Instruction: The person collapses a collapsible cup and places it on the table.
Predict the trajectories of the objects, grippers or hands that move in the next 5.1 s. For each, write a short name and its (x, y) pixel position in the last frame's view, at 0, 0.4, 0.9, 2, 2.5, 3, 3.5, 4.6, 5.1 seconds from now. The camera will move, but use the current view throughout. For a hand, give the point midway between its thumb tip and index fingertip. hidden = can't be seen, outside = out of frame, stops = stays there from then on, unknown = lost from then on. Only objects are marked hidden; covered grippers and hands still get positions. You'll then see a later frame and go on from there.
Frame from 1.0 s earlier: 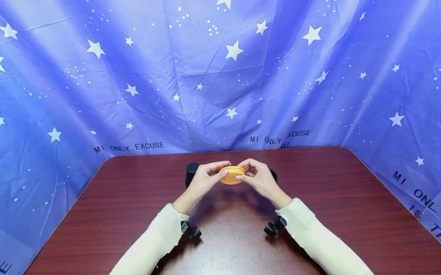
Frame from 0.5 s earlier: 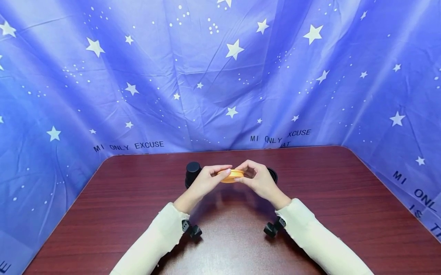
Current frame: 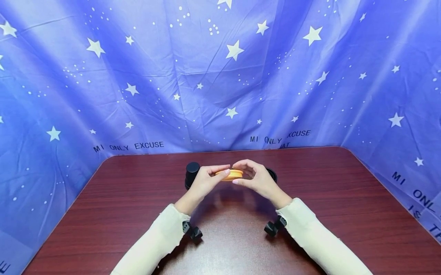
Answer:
black collapsible cup: (192, 173) (192, 173) (192, 173) (192, 173) (192, 173) (192, 173) (192, 173) (199, 176) (213, 176)
left hand: (232, 169) (231, 167) (232, 169) (231, 171) (224, 168) (201, 155) (198, 161) (203, 167) (216, 166)

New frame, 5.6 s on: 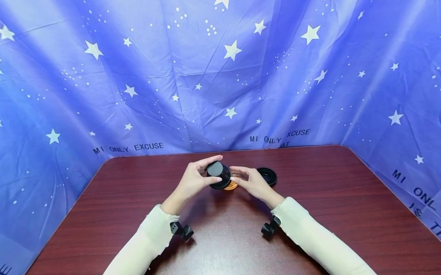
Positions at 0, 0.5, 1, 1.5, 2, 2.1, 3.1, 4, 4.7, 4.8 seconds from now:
black collapsible cup: (218, 174) (218, 175) (222, 175) (224, 185) (225, 188) (225, 187) (225, 183) (225, 174) (223, 184) (223, 185)

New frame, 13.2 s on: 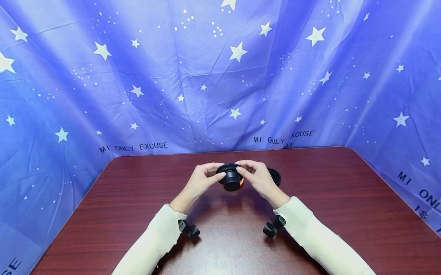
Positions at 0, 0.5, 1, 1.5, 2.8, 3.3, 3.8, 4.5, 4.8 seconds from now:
right hand: (239, 167) (238, 168) (235, 174) (234, 174) (235, 172) (231, 180) (234, 175) stops

